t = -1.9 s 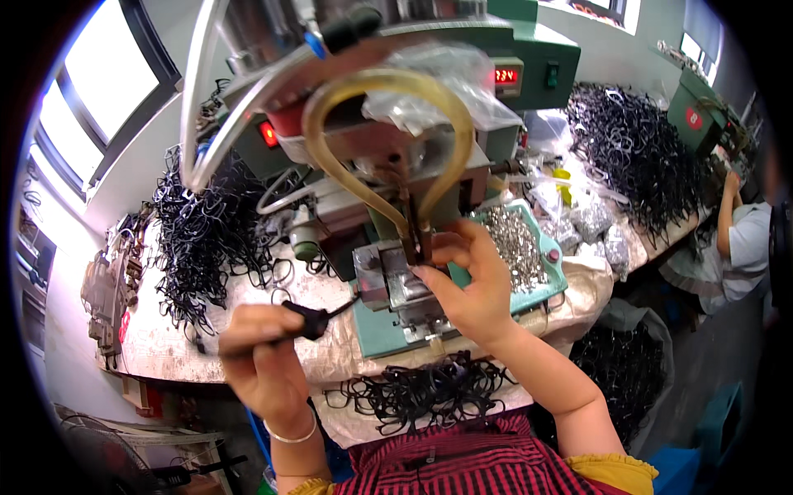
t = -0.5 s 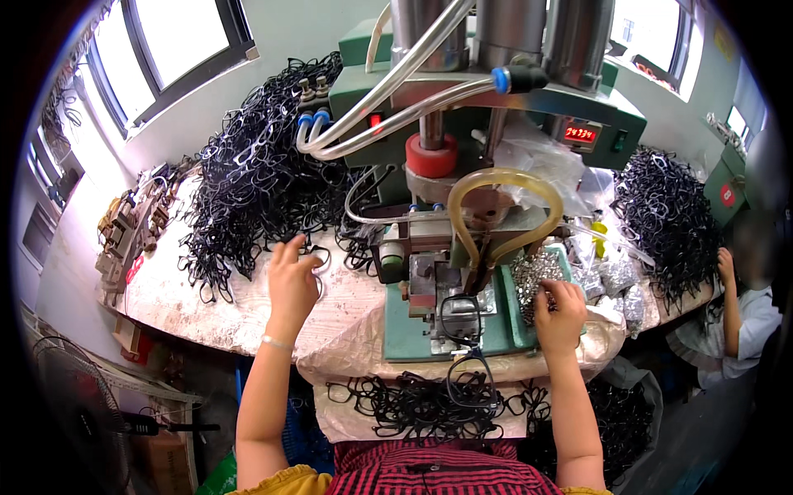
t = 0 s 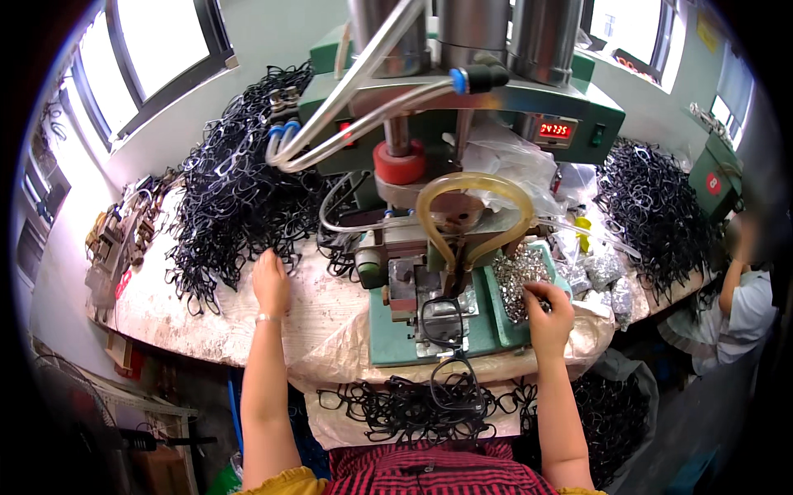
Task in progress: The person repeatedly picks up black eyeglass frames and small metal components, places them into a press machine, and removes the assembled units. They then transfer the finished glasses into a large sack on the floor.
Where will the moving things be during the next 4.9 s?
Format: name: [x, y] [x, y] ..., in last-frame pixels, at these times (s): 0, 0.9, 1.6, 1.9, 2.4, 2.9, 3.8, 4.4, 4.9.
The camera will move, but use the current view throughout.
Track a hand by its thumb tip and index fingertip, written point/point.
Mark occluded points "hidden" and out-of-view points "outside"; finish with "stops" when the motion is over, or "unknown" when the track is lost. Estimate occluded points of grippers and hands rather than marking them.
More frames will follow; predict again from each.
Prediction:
black eyeglass frame: [280, 260] [319, 305] [451, 357] [449, 355] [449, 355] [449, 355] hidden hidden hidden
black eyeglass frame: hidden hidden [289, 290] [289, 290] [302, 307] [295, 275] [335, 413] hidden hidden
bunch of black eyeglass frames: [421, 410] [421, 410] [421, 410] [421, 410] [421, 410] [421, 410] [421, 410] [527, 406] [576, 443]
left hand: [278, 259]/[271, 250] [311, 300]/[319, 292] [447, 370]/[458, 358] [365, 384]/[354, 372] [309, 319]/[307, 315] [297, 283]/[292, 290] [327, 416]/[330, 417] [501, 414]/[505, 404] [590, 440]/[584, 435]
right hand: [529, 295]/[531, 288] [453, 294]/[476, 252] [536, 326]/[550, 309] [539, 301]/[541, 296] [543, 305]/[543, 296] [502, 316]/[504, 299] [522, 394]/[515, 360] [566, 403]/[554, 396] [623, 439]/[617, 438]

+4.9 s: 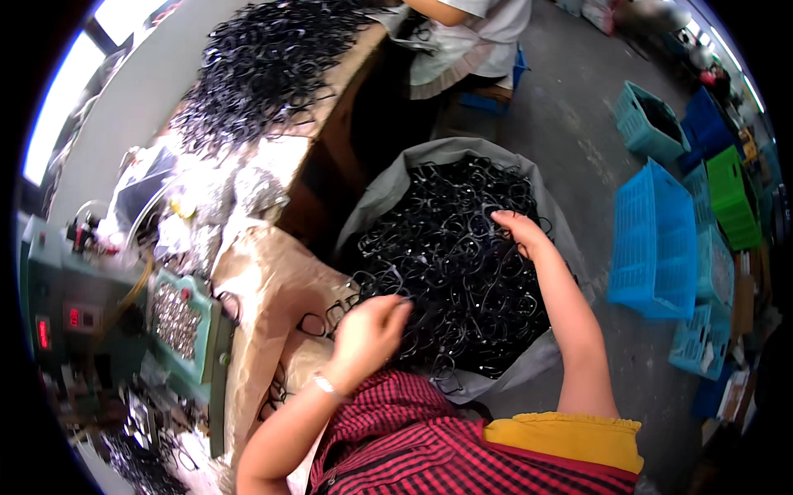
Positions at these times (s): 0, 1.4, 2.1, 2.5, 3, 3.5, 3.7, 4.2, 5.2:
black eyeglass frame: hidden hidden [374, 178] [393, 152] [394, 165] [380, 153] [377, 145] [406, 132] [379, 307]
large grey sack of eyeglass frames: [458, 266] [454, 241] [457, 242] [463, 237] [469, 237] [459, 251] [465, 250] [473, 234] [452, 264]
left hand: [407, 308]/[402, 305] [384, 189]/[371, 173] [363, 174]/[364, 172] [389, 149]/[385, 149] [400, 155]/[391, 158] [384, 142]/[375, 145] [380, 138]/[373, 140] [406, 126]/[398, 129] [389, 300]/[397, 298]
right hand: [494, 215]/[493, 217] [350, 315]/[344, 302] [397, 191]/[406, 173] [493, 208]/[505, 187] [422, 176]/[430, 161] [555, 212]/[558, 213] [579, 194]/[579, 196] [412, 274]/[411, 239] [579, 301]/[588, 289]

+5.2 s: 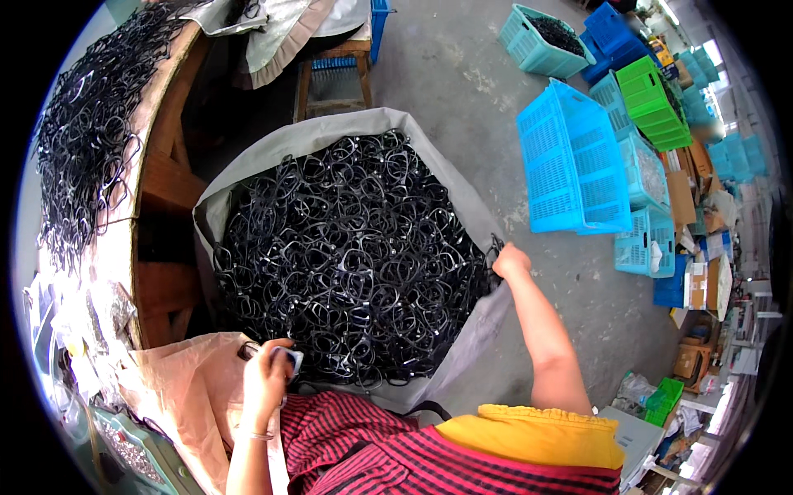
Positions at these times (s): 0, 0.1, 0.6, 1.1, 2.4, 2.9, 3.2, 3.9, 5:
black eyeglass frame: [280, 361] [330, 365] [381, 398] [420, 419] hidden hidden hidden hidden [297, 413]
large grey sack of eyeglass frames: [349, 257] [357, 257] [347, 259] [352, 259] [354, 255] [357, 257] [356, 261] [347, 278] [337, 266]
left hand: [285, 353]/[293, 346] [325, 358]/[332, 349] [418, 411]/[433, 385] [415, 420]/[433, 404] [423, 414]/[428, 406] [421, 415]/[420, 405] [422, 415]/[422, 408] [364, 402]/[357, 407] [293, 412]/[288, 400]
right hand: [501, 260]/[508, 242] [509, 262]/[512, 249] [401, 263]/[399, 239] [484, 250]/[478, 233] [401, 248]/[402, 227] [432, 314]/[427, 295] [442, 274]/[440, 257] [365, 349]/[363, 345] [219, 265]/[219, 269]

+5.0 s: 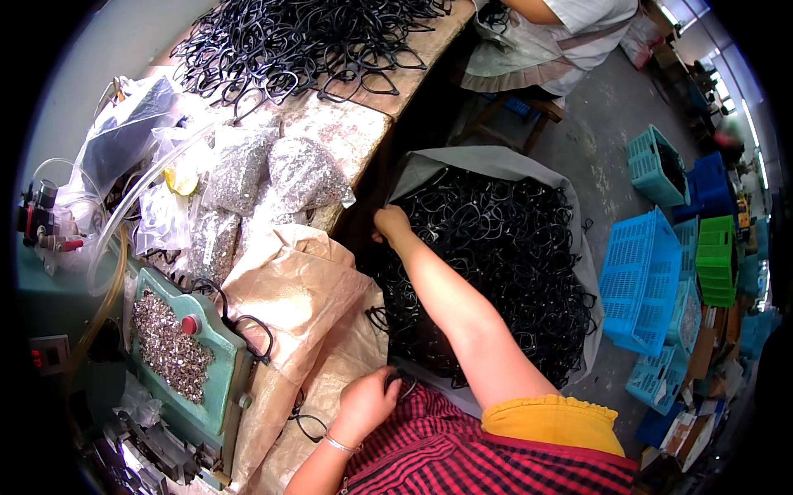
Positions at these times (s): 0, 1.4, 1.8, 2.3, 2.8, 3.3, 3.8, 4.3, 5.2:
black eyeglass frame: [399, 384] [356, 268] [396, 273] [370, 361] [354, 393] [322, 443] outside outside outside
black eyeglass frame: hidden hidden hidden hidden hidden [175, 482] [175, 482] [175, 482] [180, 457]
large grey sack of eyeglass frames: [486, 275] [489, 276] [505, 272] [503, 271] [480, 267] stops
left hand: [400, 382]/[392, 368] [347, 237]/[359, 248] [398, 257]/[393, 245] [376, 333]/[376, 318] [350, 374]/[356, 360] [317, 443]/[323, 436] outside outside [183, 467]/[185, 473]
right hand: [372, 213]/[369, 216] [419, 224]/[431, 192] [398, 198]/[410, 176] [408, 191]/[404, 181] [424, 236]/[414, 207] [445, 274]/[439, 258] [237, 346]/[223, 330] [169, 347]/[167, 342] [188, 370]/[177, 367]

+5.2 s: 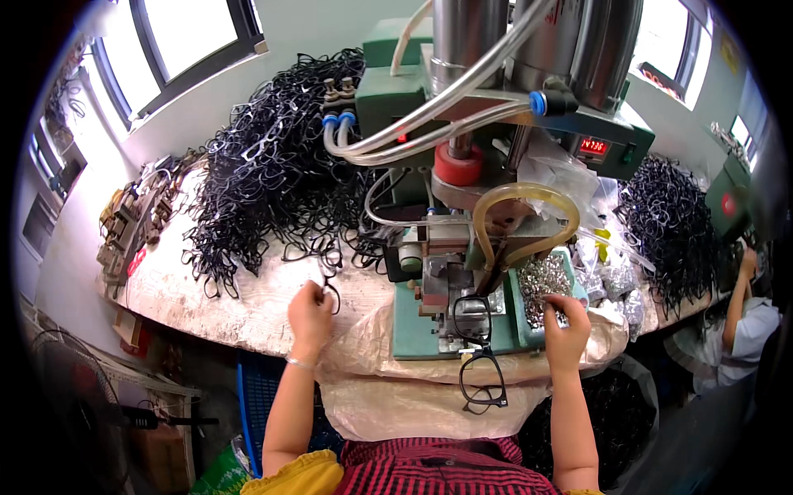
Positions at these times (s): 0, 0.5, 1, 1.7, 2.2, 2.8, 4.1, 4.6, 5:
black eyeglass frame: [330, 285] [313, 285] [334, 322] [469, 335] [463, 329] [453, 405] stops
black eyeglass frame: hidden hidden hidden hidden hidden [315, 237] [366, 262] [469, 345] [462, 350]
left hand: [329, 291]/[320, 294] [322, 281]/[304, 292] [317, 327]/[303, 332] [487, 383]/[482, 383] [485, 384]/[488, 377] [326, 247]/[323, 243] [370, 238]/[396, 256] [480, 335]/[486, 350] [476, 336]/[485, 347]
right hand: [548, 307]/[549, 299] [543, 328]/[545, 320] [491, 291]/[507, 260] [550, 323]/[559, 313] [528, 292]/[530, 283] [536, 286]/[537, 276] [480, 298]/[501, 259] [557, 293]/[564, 290] [527, 276]/[531, 270]

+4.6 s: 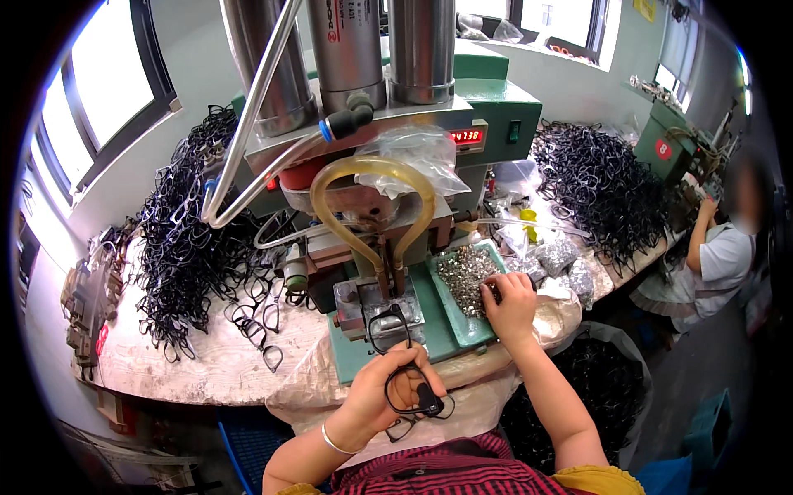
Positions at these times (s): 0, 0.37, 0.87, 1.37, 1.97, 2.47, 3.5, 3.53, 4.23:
black eyeglass frame: [264, 345] [264, 345] hidden hidden [274, 358] [313, 349] [411, 367] stops
black eyeglass frame: hidden hidden hidden hidden hidden hidden [212, 326] [212, 326] [257, 321]
left hand: [407, 347]/[416, 360] [403, 349]/[415, 358] [233, 318]/[225, 303] unknown
right hand: [489, 286]/[495, 281] [453, 277]/[455, 270] [452, 274]/[456, 271] [448, 284]/[445, 275] [408, 306]/[414, 280] [423, 320]/[427, 285] [506, 281]/[504, 275] [495, 280]/[493, 273] [541, 339]/[543, 332]

